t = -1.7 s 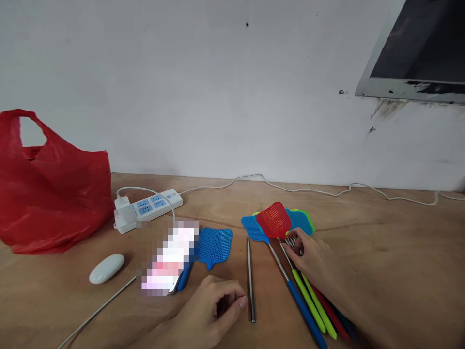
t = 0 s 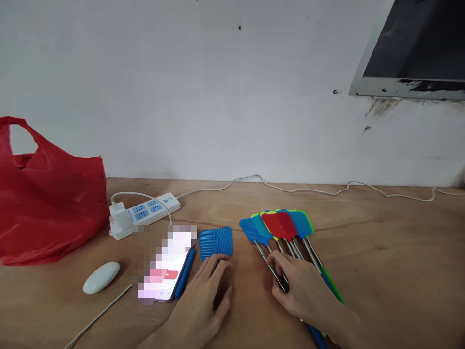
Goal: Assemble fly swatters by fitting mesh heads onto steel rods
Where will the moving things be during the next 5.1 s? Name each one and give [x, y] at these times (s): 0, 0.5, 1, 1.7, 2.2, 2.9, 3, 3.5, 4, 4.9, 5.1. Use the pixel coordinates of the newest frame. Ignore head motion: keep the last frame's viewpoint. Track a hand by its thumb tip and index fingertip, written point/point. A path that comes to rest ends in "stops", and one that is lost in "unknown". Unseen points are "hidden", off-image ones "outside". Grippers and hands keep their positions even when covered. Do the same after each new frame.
blue mesh swatter head: [216, 242] [220, 243] [220, 243] [220, 243] [220, 243] [220, 243] [220, 243] [220, 242] [235, 270] [235, 275] [230, 260]
steel telescopic rod: [278, 279] [280, 275] [281, 274] [284, 259] [279, 253] [272, 260] [272, 261] [287, 253] [278, 266] [276, 267] [276, 270]
blue handle grip: [185, 273] [185, 273] [218, 258] [232, 291] [233, 284] [240, 283] [240, 283] [323, 315] [330, 324] [334, 329] [341, 334]
left hand: [227, 286]/[235, 274] [231, 287]/[233, 266] [215, 281]/[232, 264] [231, 298]/[251, 285] [234, 287]/[248, 280] [240, 286]/[237, 286] [241, 286]/[235, 286] [233, 284]/[232, 255] [233, 283]/[232, 253] [232, 283]/[230, 251] [225, 257]/[222, 238]
right hand: [280, 281]/[270, 270] [282, 276]/[272, 261] [282, 275]/[272, 258] [290, 234]/[283, 247] [291, 236]/[283, 246] [271, 259]/[266, 264] [272, 258]/[269, 269] [282, 240]/[273, 257] [271, 257]/[260, 268] [269, 260]/[260, 270] [269, 267]/[260, 262]

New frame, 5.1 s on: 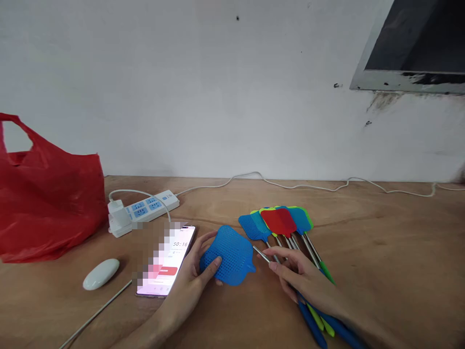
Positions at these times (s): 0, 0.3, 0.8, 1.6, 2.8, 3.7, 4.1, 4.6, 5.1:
blue mesh swatter head: [228, 256] [224, 249] [223, 250] [226, 254] [303, 234] [308, 239] [316, 221] [308, 219] [314, 220]
steel telescopic rod: [275, 266] [273, 272] [272, 276] [270, 285] [258, 269] [259, 276] [263, 268] [261, 262] [261, 262]
blue handle grip: [338, 328] [340, 328] [342, 328] [338, 335] [232, 291] hidden hidden [202, 324] [213, 293]
left hand: [223, 254]/[221, 235] [220, 247]/[214, 231] [219, 248]/[215, 232] [220, 252]/[216, 231] [249, 289]/[237, 301] [248, 290]/[236, 305] [247, 293]/[231, 308] [243, 285]/[230, 300] [240, 288]/[234, 301]
right hand: [267, 262]/[259, 258] [267, 269]/[259, 261] [266, 275]/[254, 274] [262, 277]/[249, 285] [274, 252]/[271, 253] [273, 256]/[272, 259] [289, 237]/[288, 239] [295, 229]/[290, 242] [303, 225]/[305, 242]

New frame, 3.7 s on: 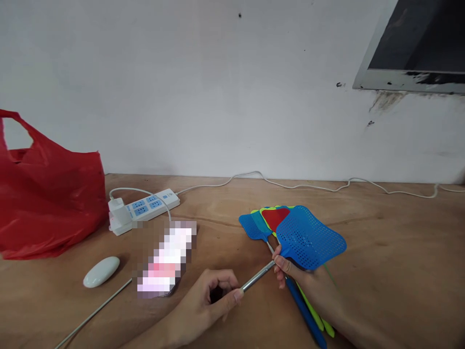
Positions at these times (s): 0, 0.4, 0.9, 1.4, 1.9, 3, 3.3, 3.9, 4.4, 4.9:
blue mesh swatter head: [309, 238] [317, 220] [309, 218] [315, 220] [295, 231] [298, 226] [293, 222] [277, 221] [266, 225] [257, 225]
steel telescopic rod: [259, 275] [263, 268] [261, 261] [261, 262] [250, 267] [266, 264] [266, 261] [274, 261] [266, 261] [271, 259]
blue handle grip: hidden hidden [201, 323] [212, 292] [215, 292] [240, 303] [241, 305] [271, 312] [269, 311] [287, 315]
left hand: [248, 290]/[236, 304] [246, 292]/[231, 307] [243, 284]/[230, 299] [240, 287]/[233, 300] [236, 286]/[233, 297] [246, 304]/[235, 310] [249, 293]/[239, 314] [245, 292]/[237, 317] stops
right hand: [273, 256]/[272, 259] [289, 237]/[288, 239] [295, 228]/[291, 242] [304, 225]/[306, 242] [280, 244]/[283, 270] [286, 234]/[284, 248] [271, 250]/[267, 255] [270, 247]/[276, 257] [267, 257]/[279, 265] [275, 268]/[281, 278]

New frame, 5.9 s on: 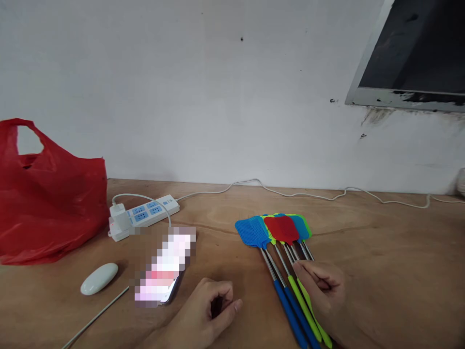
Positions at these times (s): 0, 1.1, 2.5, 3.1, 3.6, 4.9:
green mesh swatter head: [305, 226] [295, 224] [292, 201] [256, 230] [245, 245] [238, 258]
steel rod with green handle: hidden hidden [329, 274] [315, 301] [310, 310] [311, 323]
left hand: [240, 302]/[220, 318] [241, 292]/[205, 308] [238, 295]/[207, 308] [235, 288]/[205, 304] [227, 269]/[211, 287] [222, 259]/[223, 261]
right hand: [296, 261]/[326, 288] [298, 249]/[294, 249] [298, 225]/[300, 235] [274, 250]/[283, 275] [266, 265]/[281, 291] [271, 285]/[280, 311]

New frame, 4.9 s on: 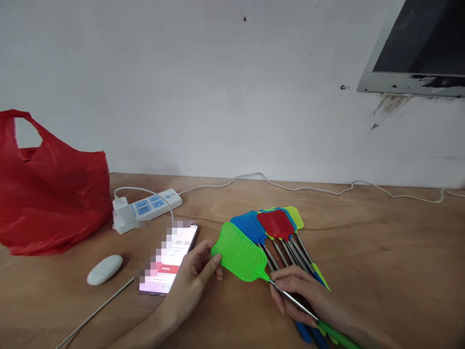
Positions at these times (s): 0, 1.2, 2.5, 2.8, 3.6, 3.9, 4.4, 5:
green mesh swatter head: [240, 253] [236, 249] [234, 247] [233, 247] [238, 249] [242, 243] [224, 247] [220, 245]
steel rod with green handle: [316, 319] [315, 320] [313, 321] [314, 323] [320, 326] [318, 325] [317, 311] [312, 294]
left hand: [224, 253]/[225, 255] [221, 250]/[221, 255] [214, 248]/[213, 250] [212, 246]/[211, 249] [221, 247]/[219, 250] [218, 234]/[212, 234] [218, 230]/[220, 221] [226, 266]/[233, 249]
right hand: [274, 280]/[283, 305] [272, 276]/[276, 309] [267, 284]/[285, 311] [266, 282]/[288, 312] [265, 280]/[285, 306] [264, 275]/[290, 297] [280, 247]/[285, 272] [285, 237]/[277, 230]

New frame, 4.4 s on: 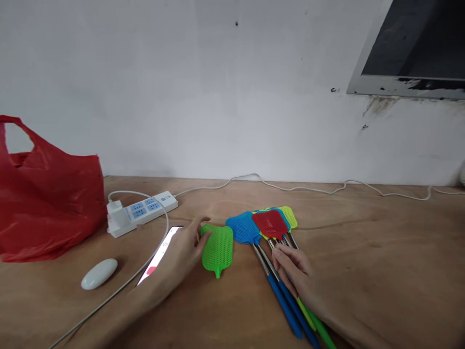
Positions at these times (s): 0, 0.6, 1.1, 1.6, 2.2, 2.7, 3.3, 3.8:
green mesh swatter head: [217, 248] [214, 247] [204, 244] stops
steel rod with green handle: [307, 307] [303, 291] [302, 289] [268, 271] [248, 268] [251, 271] [254, 277] [253, 276]
left hand: [213, 232]/[215, 223] [222, 267]/[228, 250] [208, 262]/[219, 246] [218, 263]/[220, 248] [236, 287]/[235, 283] [235, 285]/[237, 293] [240, 289]/[232, 308] [241, 286]/[228, 313]
right hand: [273, 247]/[278, 271] [277, 237]/[271, 230] [278, 238]/[275, 238] [282, 235]/[277, 244] [275, 246]/[264, 257] [277, 249]/[269, 257] [283, 252]/[275, 265] [282, 252]/[276, 265]

